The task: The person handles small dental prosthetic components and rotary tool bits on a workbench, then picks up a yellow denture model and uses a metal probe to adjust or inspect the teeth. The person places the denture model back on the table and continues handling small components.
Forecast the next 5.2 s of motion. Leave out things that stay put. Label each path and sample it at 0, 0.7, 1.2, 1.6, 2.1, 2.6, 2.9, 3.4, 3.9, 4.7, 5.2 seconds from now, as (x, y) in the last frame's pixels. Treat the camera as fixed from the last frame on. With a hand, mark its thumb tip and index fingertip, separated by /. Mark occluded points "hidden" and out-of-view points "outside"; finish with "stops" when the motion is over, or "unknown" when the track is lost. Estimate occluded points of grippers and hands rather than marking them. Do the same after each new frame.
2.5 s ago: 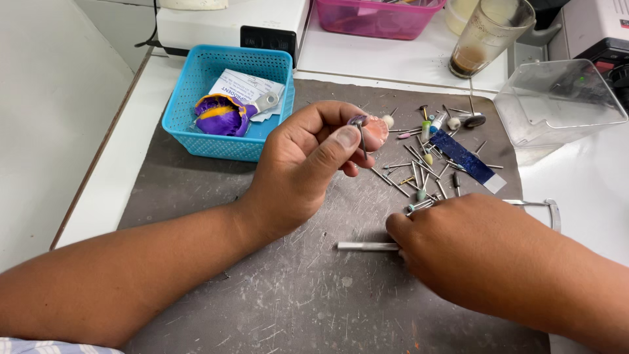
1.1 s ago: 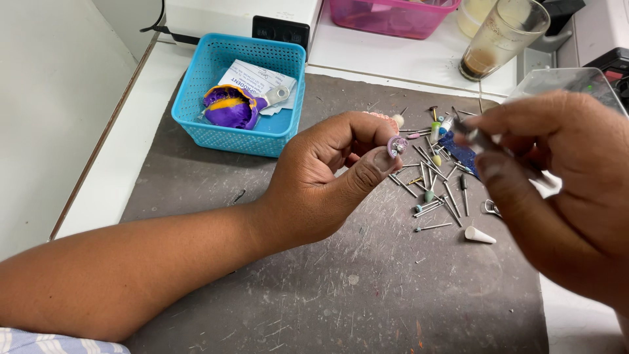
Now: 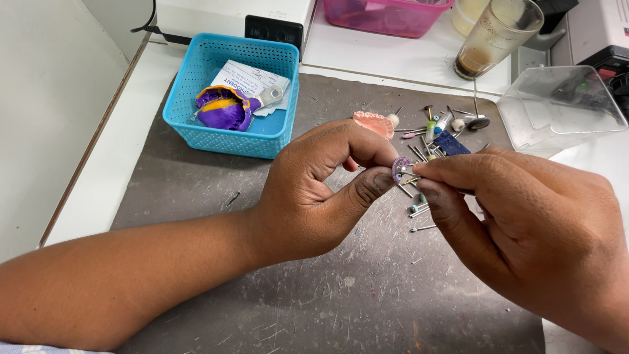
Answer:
metal craft knife: (442, 183) (448, 184) (453, 186) (446, 197) (450, 198) (454, 205) (451, 208) (448, 214) (458, 206) (475, 191) (469, 228)
small dark purple abrasive disc: (401, 170) (403, 170) (403, 173) (399, 179) (406, 178) (408, 185) (406, 188) (408, 187) (416, 194) (409, 177) (413, 182)
left hand: (394, 184)/(388, 177) (394, 186)/(386, 179) (396, 187)/(387, 180) (400, 189)/(385, 181) (400, 193)/(389, 183) (404, 201)/(396, 194) (403, 203)/(392, 190) (401, 198)/(395, 191) (404, 202)/(404, 200) (396, 182)/(404, 186) (411, 205)/(414, 167)
right hand: (423, 188)/(429, 167) (426, 187)/(433, 170) (424, 187)/(432, 170) (416, 191)/(422, 180) (416, 188)/(423, 180) (417, 190)/(430, 183) (419, 192)/(423, 189) (415, 198)/(424, 197) (424, 194)/(437, 187) (428, 199)/(431, 164) (422, 195)/(438, 179)

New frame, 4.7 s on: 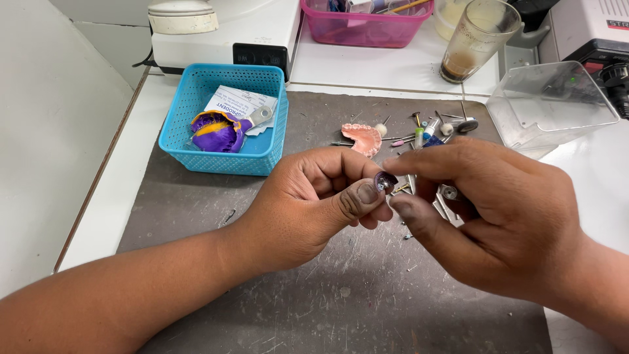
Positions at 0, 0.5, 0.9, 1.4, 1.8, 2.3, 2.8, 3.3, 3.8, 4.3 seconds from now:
metal craft knife: (448, 193) (443, 229) (450, 189) hidden hidden hidden (447, 230) (445, 229) (445, 225) (444, 222)
small dark purple abrasive disc: (385, 183) (387, 188) (379, 193) (378, 197) (376, 196) (381, 184) (382, 186) (381, 184) (381, 194) (384, 188)
left hand: (370, 189)/(383, 192) (385, 210)/(389, 173) (381, 211)/(376, 186) (375, 217)/(362, 195) (381, 215)/(366, 189) (374, 209)/(377, 178) (371, 203)/(390, 172) (372, 198)/(389, 174) (368, 199)/(393, 187) (370, 195)/(395, 175)
right hand: (404, 203)/(403, 169) (397, 200)/(408, 184) (435, 196)/(446, 164) (409, 218)/(411, 204) (409, 218)/(410, 205) (411, 205)/(414, 193) (406, 211)/(409, 194) (408, 209)/(405, 188) (405, 217)/(397, 190) (405, 207)/(409, 180)

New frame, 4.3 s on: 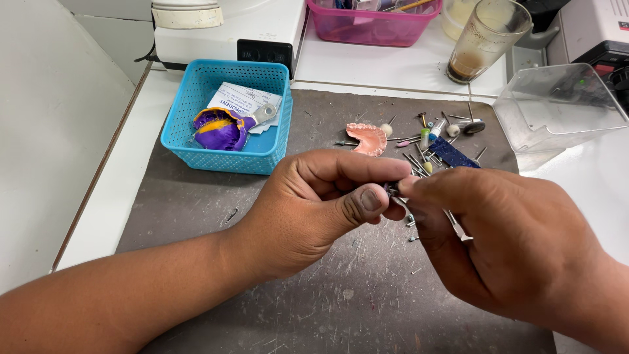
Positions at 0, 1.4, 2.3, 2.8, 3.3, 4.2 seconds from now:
small dark purple abrasive disc: (392, 189) (377, 161) (386, 182) (387, 183) (387, 181) (391, 187)
left hand: (378, 195)/(403, 175) (378, 184)/(365, 181) (378, 206)/(375, 195) (377, 205)/(376, 195) (376, 205)/(378, 192) (378, 212)/(380, 206)
right hand: (413, 208)/(418, 181) (434, 170)/(425, 159) (417, 204)/(416, 185) (415, 202)/(414, 182) (412, 200)/(415, 183) (413, 196)/(422, 190)

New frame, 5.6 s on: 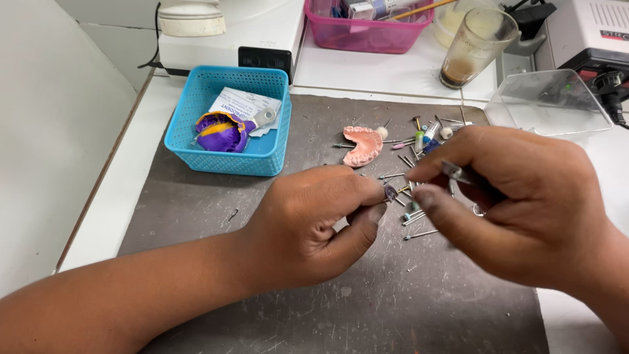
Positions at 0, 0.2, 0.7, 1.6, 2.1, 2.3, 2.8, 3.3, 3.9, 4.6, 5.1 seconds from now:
metal craft knife: (467, 178) (449, 189) (452, 200) (451, 193) (459, 185) (462, 180) (462, 184) (464, 182) (465, 178) (462, 182) (456, 186)
small dark purple abrasive disc: (390, 193) (393, 192) (400, 202) (393, 195) (397, 192) (398, 190) (397, 190) (396, 193) (393, 191) stops
left hand: (375, 214)/(377, 205) (380, 212)/(382, 198) (384, 223)/(386, 212) (380, 211)/(385, 205) (378, 206)/(385, 200) (381, 205)/(387, 195) (377, 207)/(384, 197) (380, 209)/(386, 202) (377, 207)/(383, 200) stops
right hand: (427, 195)/(432, 179) (415, 207)/(419, 186) (419, 212)/(423, 201) (412, 208)/(412, 188) (419, 206)/(415, 178) (408, 216)/(415, 176) (416, 209)/(419, 189) (411, 207)/(414, 183) (412, 206)/(413, 178) (411, 206)/(419, 187) (410, 204)/(408, 184)

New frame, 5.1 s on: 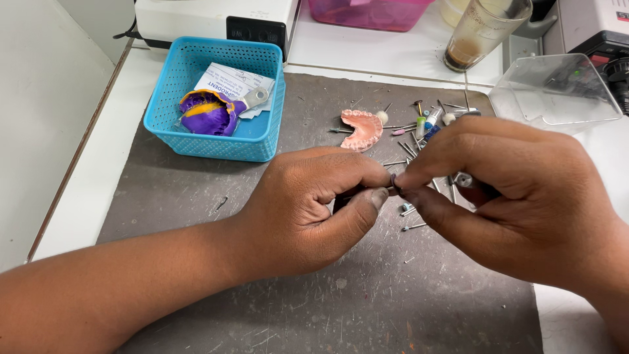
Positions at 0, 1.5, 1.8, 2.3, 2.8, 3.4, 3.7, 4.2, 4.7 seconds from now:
metal craft knife: (465, 181) (463, 183) (456, 182) (466, 197) (466, 206) (464, 183) (463, 183) (455, 179) (449, 181)
small dark purple abrasive disc: (395, 184) (399, 190) (398, 196) (402, 199) (409, 209) (411, 187) (408, 183) (405, 182) (403, 181)
thin steel mandrel: (387, 189) (390, 195) (390, 202) (395, 204) (394, 214) (398, 189) (394, 184) (378, 183) (386, 183)
left hand: (380, 199)/(386, 192) (381, 205)/(384, 201) (381, 213)/(387, 206) (385, 208)/(396, 220) (381, 196)/(401, 244) (391, 200)/(388, 195) (383, 186)/(379, 206) (387, 192)/(382, 185) (381, 169)/(373, 210)
right hand: (414, 200)/(412, 178) (412, 201)/(418, 186) (408, 215)/(416, 196) (423, 209)/(427, 196) (423, 217)/(427, 204) (419, 193)/(434, 179) (421, 187)/(432, 176) (416, 187)/(426, 175) (411, 185)/(421, 176)

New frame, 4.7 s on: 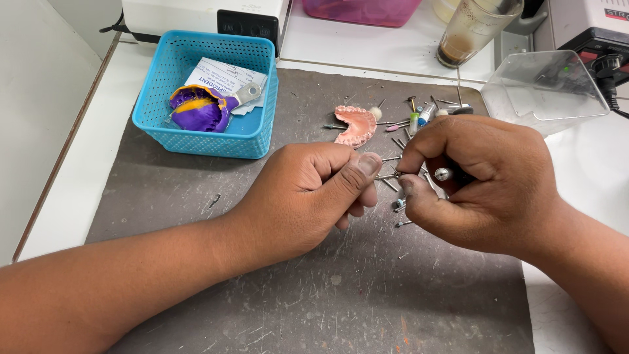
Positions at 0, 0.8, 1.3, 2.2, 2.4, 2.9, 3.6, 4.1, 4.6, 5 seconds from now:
metal craft knife: (444, 174) (441, 175) (442, 172) (395, 206) (398, 205) (443, 146) (431, 166) (417, 184) (426, 161) (426, 161)
small dark purple abrasive disc: (398, 175) (395, 175) (398, 173) (374, 205) (380, 194) (399, 160) (389, 185) (388, 180) (386, 174) (384, 175)
thin steel mandrel: (381, 177) (383, 177) (370, 176) (352, 125) (352, 128) (375, 171) (386, 200) (386, 215) (393, 209) (392, 207)
left hand: (376, 163)/(368, 204) (378, 172)/(364, 196) (384, 186)/(378, 168) (339, 130)/(347, 146) (342, 130)/(349, 146) (369, 169)/(366, 167) (374, 209)/(369, 198) (382, 217)/(376, 208) (392, 224)/(385, 207) (387, 228)/(382, 204)
right hand: (407, 179)/(416, 169) (407, 180)/(414, 169) (408, 178)/(418, 169) (389, 222)/(385, 206) (384, 221)/(383, 205) (412, 162)/(404, 160) (406, 189)/(397, 187) (405, 206)/(395, 213) (407, 169)/(398, 178) (405, 170)/(397, 179)

